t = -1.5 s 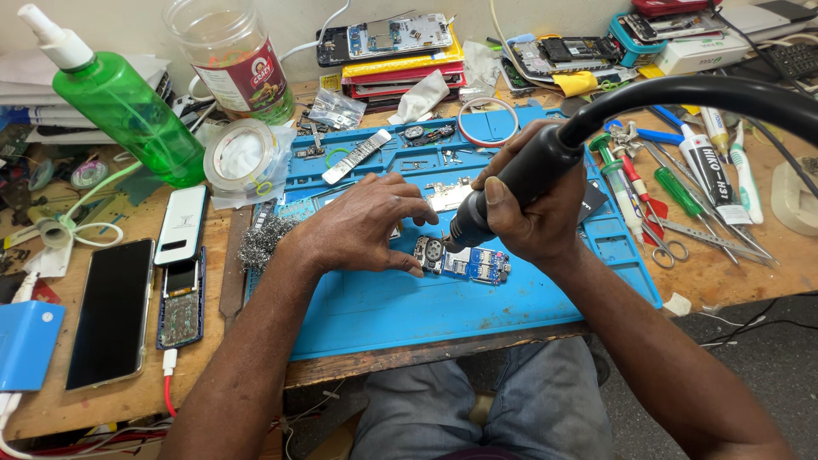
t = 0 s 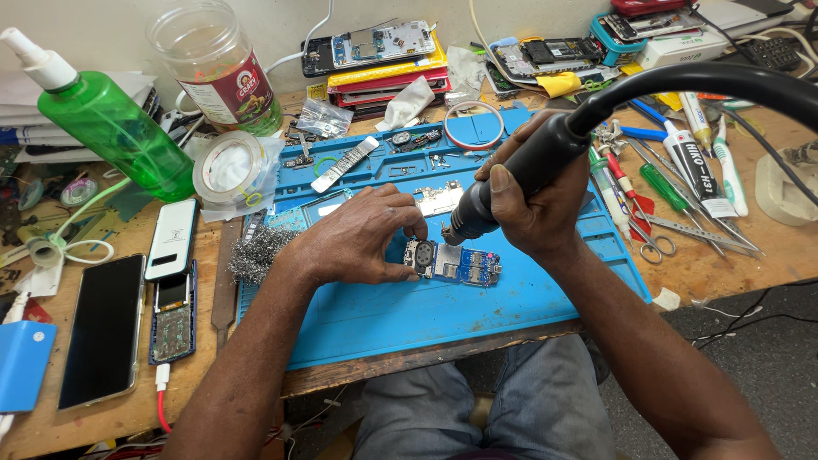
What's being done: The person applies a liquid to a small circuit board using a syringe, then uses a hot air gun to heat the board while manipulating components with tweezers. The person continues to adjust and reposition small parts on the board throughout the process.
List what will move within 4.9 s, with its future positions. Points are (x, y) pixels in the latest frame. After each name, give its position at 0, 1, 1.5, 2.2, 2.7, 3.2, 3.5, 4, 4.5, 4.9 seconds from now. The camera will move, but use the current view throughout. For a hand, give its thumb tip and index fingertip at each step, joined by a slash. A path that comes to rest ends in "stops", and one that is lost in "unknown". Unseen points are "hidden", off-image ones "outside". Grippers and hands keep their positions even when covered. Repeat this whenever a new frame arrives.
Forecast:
black hot air gun: (521, 172) (535, 179) (532, 187) (530, 195) (520, 201) (514, 210) (514, 210) (526, 205) stops
right hand: (491, 169)/(524, 137) (510, 177)/(539, 148) (504, 186)/(533, 155) (502, 195)/(531, 165) (493, 204)/(526, 169) (486, 213)/(522, 176) (486, 214)/(522, 175) (496, 210)/(536, 169) stops

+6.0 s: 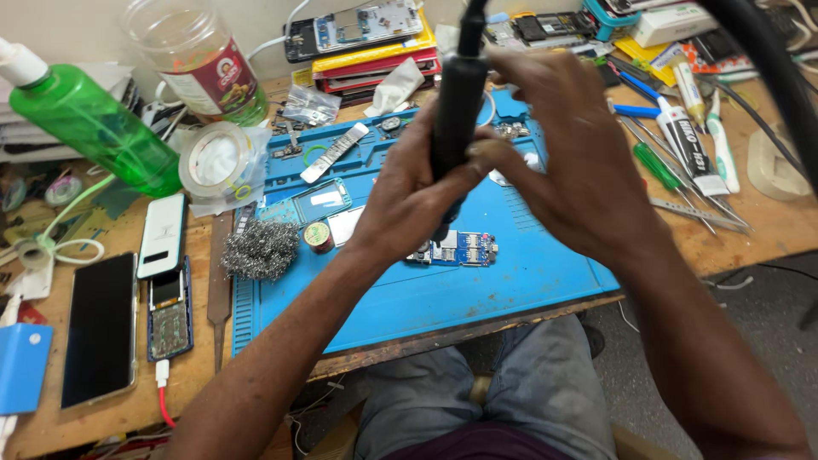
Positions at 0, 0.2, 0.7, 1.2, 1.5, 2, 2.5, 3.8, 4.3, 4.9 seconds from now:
black hot air gun: (454, 134) (441, 141) (431, 160) (438, 164) (439, 157) (435, 167) (411, 174) (449, 168) (453, 176) (461, 182)
small blue circuit board: (454, 249) (454, 249) (472, 252) (480, 249) (490, 249) (490, 249) (490, 249) (490, 249) (490, 249) (500, 251)
perforated steel tweezers: (697, 215) (697, 215) (697, 215) (697, 215) (697, 215) hidden hidden (629, 273) (612, 273) (602, 279)
left hand: (482, 167)/(465, 101) (489, 166)/(464, 154) (493, 178)/(464, 173) (501, 177)/(473, 186) (499, 168)/(473, 182) (498, 173)/(478, 180) (469, 184)/(444, 171) (512, 180)/(483, 194) (515, 193)/(489, 197) (523, 198)/(496, 205)
right hand: (487, 151)/(504, 72) (486, 271)/(486, 203) (498, 287)/(503, 217) (495, 290)/(505, 226) (528, 236)/(526, 199) (697, 176)/(712, 146) (730, 209)/(717, 191) (611, 290)/(626, 265) (584, 283)/(610, 263) (573, 289)/(594, 277)

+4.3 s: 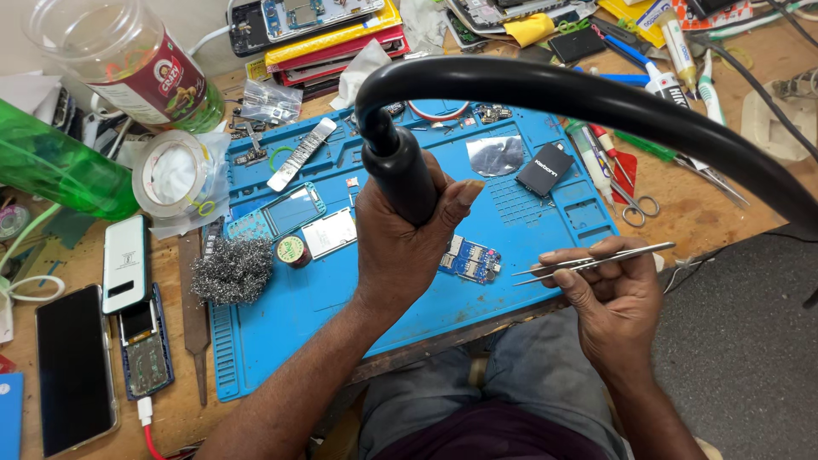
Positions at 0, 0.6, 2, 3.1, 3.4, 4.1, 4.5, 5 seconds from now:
black hot air gun: (403, 179) (413, 184) (410, 200) (407, 199) (407, 198) (403, 195) (404, 191) (403, 187)
perforated steel tweezers: (594, 262) (584, 271) (654, 286) (644, 297) (645, 297) (630, 288) (584, 289) (582, 288)
left hand: (476, 192)/(448, 198) (486, 197)/(458, 206) (488, 207)/(460, 207) (482, 205)/(458, 205) stops
right hand: (566, 270)/(593, 247) (555, 278)/(576, 264) (671, 258)/(599, 274) (694, 274)/(597, 284) (695, 277)/(597, 285) (630, 261)/(589, 271) (550, 277)/(544, 268) (549, 280)/(542, 269)

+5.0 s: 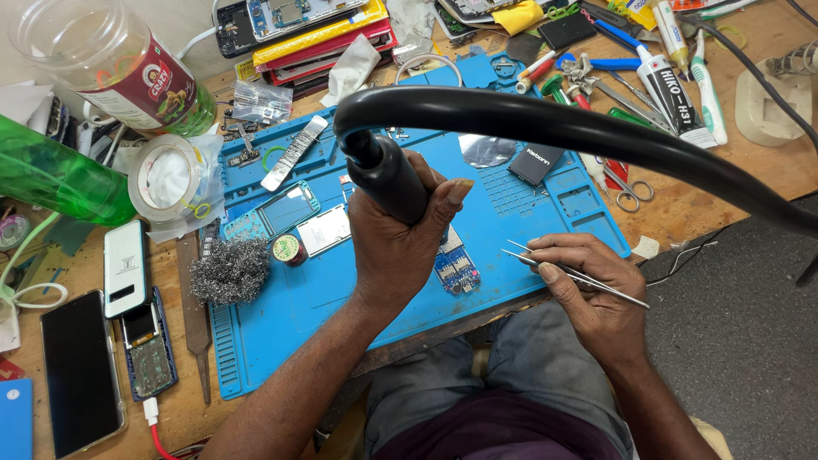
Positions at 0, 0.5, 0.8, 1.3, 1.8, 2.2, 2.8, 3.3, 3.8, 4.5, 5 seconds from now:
black hot air gun: (390, 180) (384, 179) (389, 187) (386, 197) (388, 190) (369, 189) (358, 193) (361, 182) (357, 184) (372, 194) (384, 176)
perforated steel tweezers: (575, 275) (572, 276) (546, 267) (544, 252) (547, 253) (664, 195) (692, 146) (671, 179) stops
plain steel tweezers: hidden hidden hidden hidden hidden hidden hidden hidden (702, 152) (713, 152) (554, 248)
left hand: (466, 190)/(442, 194) (460, 187)/(436, 194) (466, 193)/(439, 195) (467, 193)/(447, 202) (466, 199)/(439, 200) (452, 187)/(449, 188) (425, 180)/(408, 179) (436, 179)/(419, 179) (434, 180)/(414, 180) (455, 182)/(442, 184) (459, 178)/(434, 194)
right hand: (542, 268)/(536, 257) (545, 265)/(533, 257) (515, 264)/(513, 251) (512, 256)/(512, 237) (518, 254)/(517, 236) (629, 196)/(612, 213) (720, 170)/(716, 146) (715, 139)/(696, 133) (699, 170)/(704, 126) (684, 168)/(706, 109) (514, 248)/(506, 232)

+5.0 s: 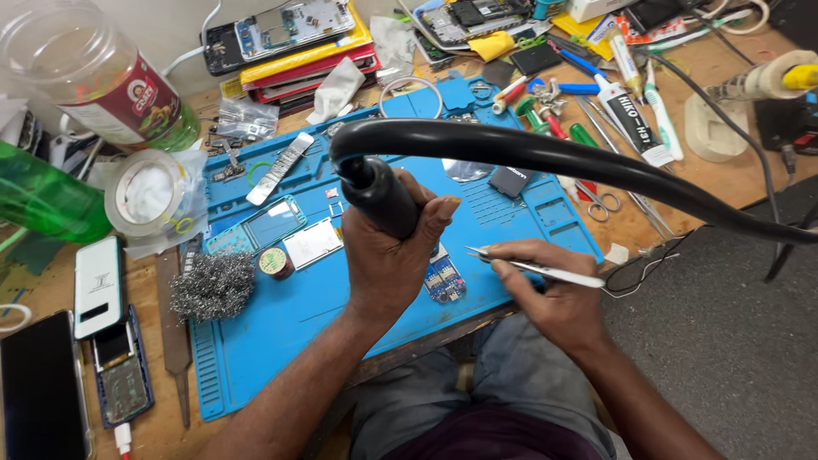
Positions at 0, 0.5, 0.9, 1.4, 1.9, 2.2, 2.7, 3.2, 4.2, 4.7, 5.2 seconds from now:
plain steel tweezers: (537, 268) (503, 270) (502, 264) (489, 295) (516, 277) stops
left hand: (454, 201)/(430, 216) (457, 209)/(433, 215) (461, 212)/(437, 219) (463, 212)/(436, 217) (461, 208)/(436, 216) (460, 209)/(431, 213) (457, 206)/(429, 214) (455, 207)/(426, 211) (445, 201)/(417, 202) (443, 200)/(414, 202) (436, 195)/(408, 199)
right hand: (500, 268)/(492, 253) (468, 273)/(467, 253) (467, 270)/(463, 251) (453, 281)/(454, 259) (477, 275)/(477, 253) stops

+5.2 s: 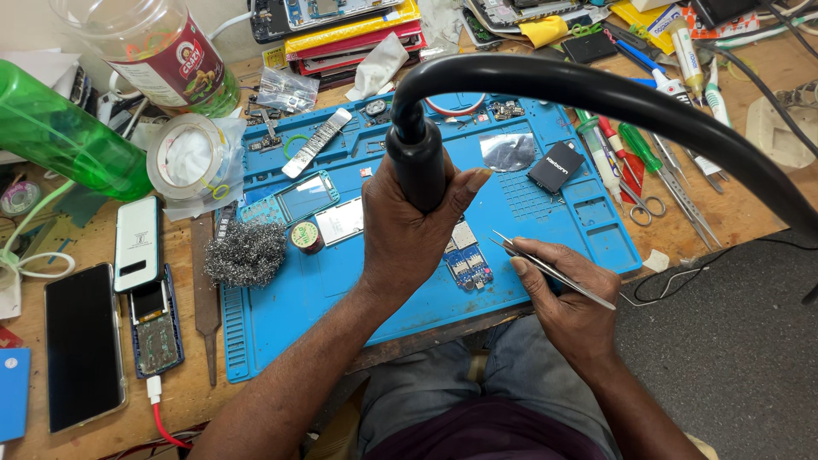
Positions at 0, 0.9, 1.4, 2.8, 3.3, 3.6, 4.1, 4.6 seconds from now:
black hot air gun: (418, 167) (415, 166) (414, 167) (423, 164) (426, 163) (432, 164) (435, 167) (439, 171)
left hand: (481, 177)/(451, 180) (479, 174)/(448, 178) (483, 173)/(450, 180) (491, 171)/(462, 175) (494, 170)/(464, 176) (500, 170)/(469, 178) (504, 178)/(476, 182) (510, 183)/(483, 189)

